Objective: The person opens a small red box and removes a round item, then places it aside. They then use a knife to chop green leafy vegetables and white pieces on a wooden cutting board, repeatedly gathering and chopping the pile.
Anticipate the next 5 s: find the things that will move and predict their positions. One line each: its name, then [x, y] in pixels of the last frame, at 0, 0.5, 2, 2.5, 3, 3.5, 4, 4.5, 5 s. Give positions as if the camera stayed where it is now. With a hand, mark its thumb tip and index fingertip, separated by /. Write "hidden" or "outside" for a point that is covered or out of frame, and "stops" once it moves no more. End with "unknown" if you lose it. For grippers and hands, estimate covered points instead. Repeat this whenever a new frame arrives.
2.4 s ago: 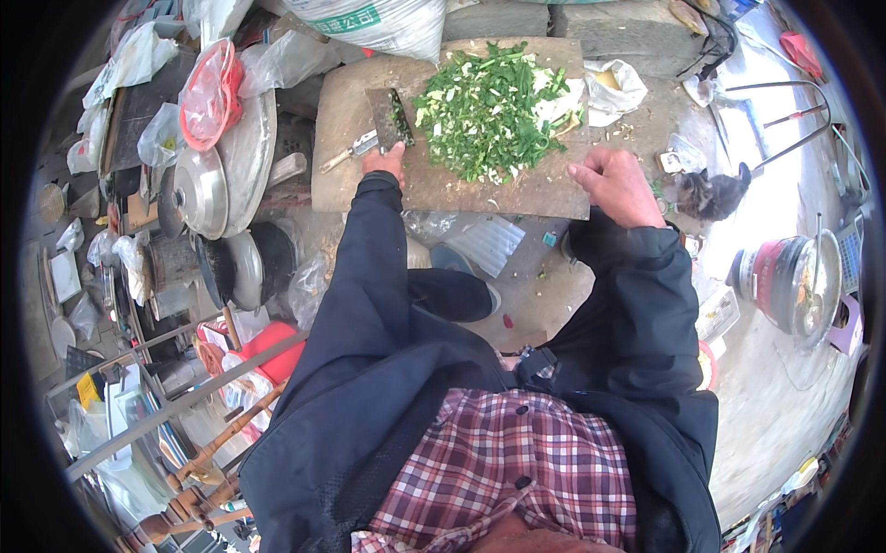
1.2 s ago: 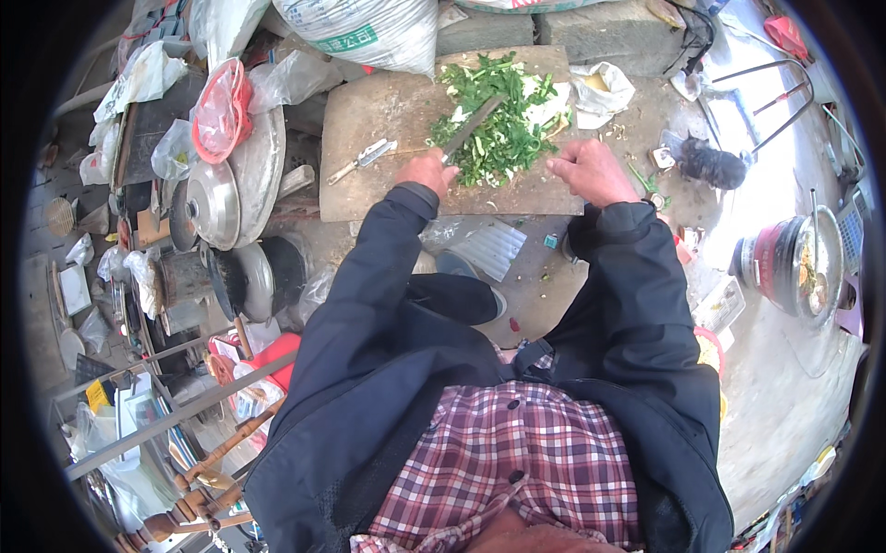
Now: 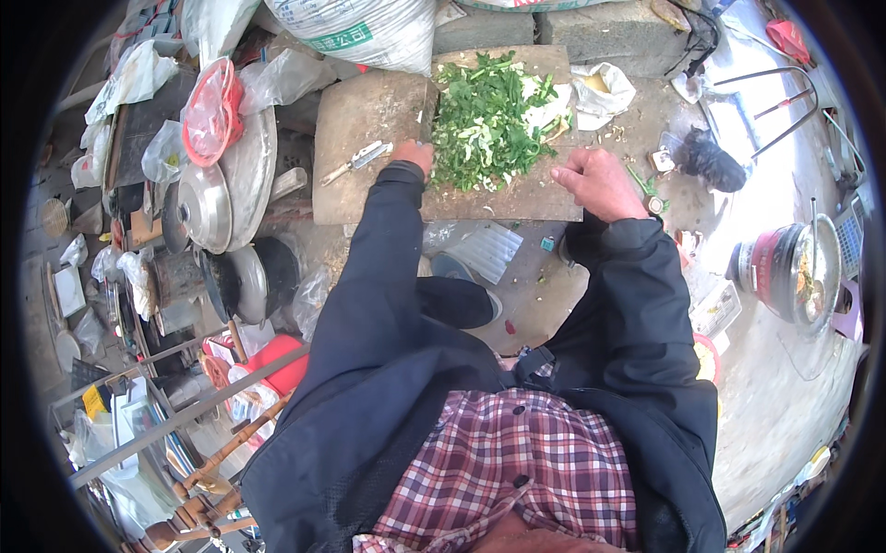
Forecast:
metal cleaver: [425, 111] [413, 86] [462, 91] [484, 113] [469, 118] [473, 108] [442, 80] [449, 107] [427, 86]
left hand: [429, 142]/[420, 153] [428, 132]/[416, 139] [463, 139]/[447, 144] [478, 148]/[461, 147] [464, 158]/[447, 160] [466, 145]/[446, 144] [450, 137]/[435, 141] [445, 141]/[425, 141] [433, 137]/[417, 139]

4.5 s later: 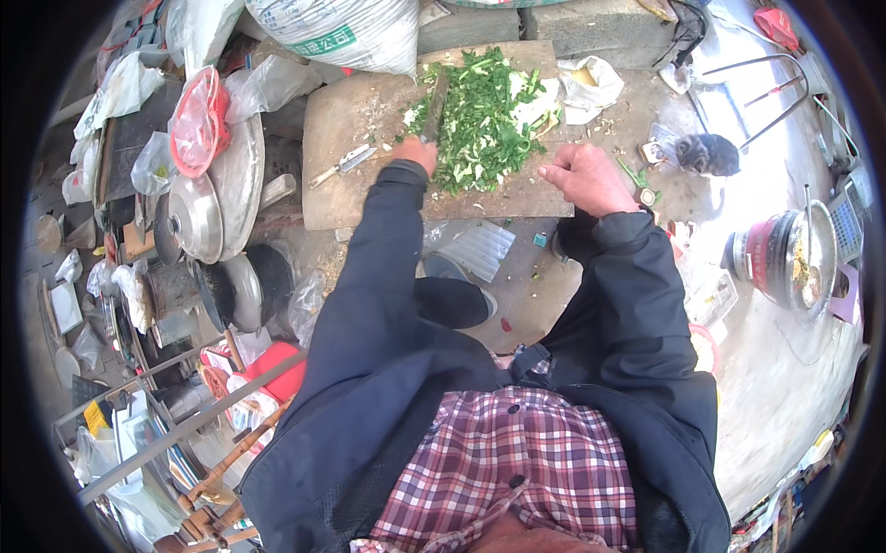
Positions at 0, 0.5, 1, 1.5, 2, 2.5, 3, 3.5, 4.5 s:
metal cleaver: [436, 106] [414, 86] [421, 108] [410, 85] [440, 104] [427, 97] [410, 138] [426, 108] [481, 98]
pile of chopped green and white vegetables: [483, 119] [483, 119] [483, 119] [483, 119] [483, 119] [483, 119] [483, 119] [483, 119] [465, 118]
left hand: [433, 141]/[414, 142] [421, 138]/[406, 140] [419, 137]/[404, 142] [419, 133]/[404, 138] [436, 136]/[420, 138] [427, 142]/[412, 145] [407, 169]/[393, 173] [434, 157]/[418, 160] [506, 142]/[497, 142]

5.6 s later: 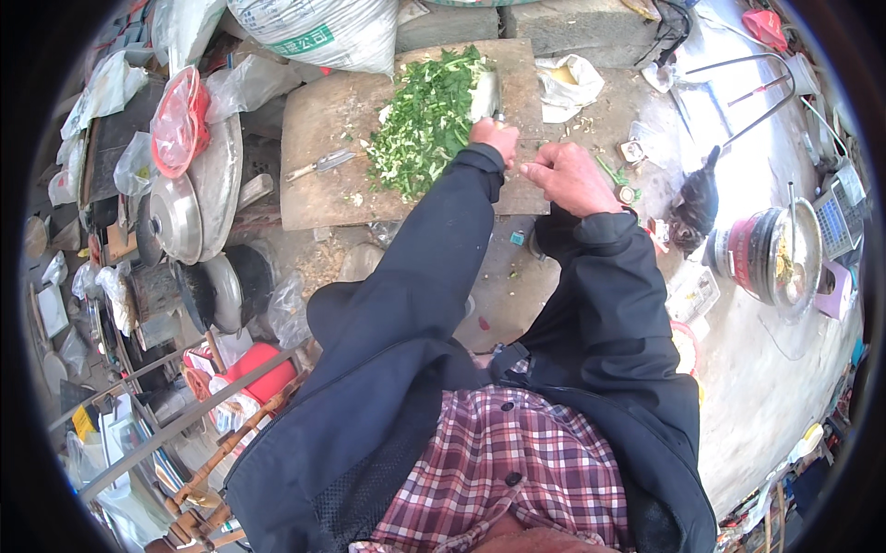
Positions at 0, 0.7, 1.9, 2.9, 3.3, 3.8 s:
metal cleaver: [497, 94] [412, 132] [405, 110] [403, 125] [422, 122] [399, 100]
left hand: [515, 132]/[509, 135] [429, 168]/[427, 171] [406, 147]/[391, 150] [408, 165]/[403, 179] [416, 152]/[398, 156] [398, 145]/[384, 150]

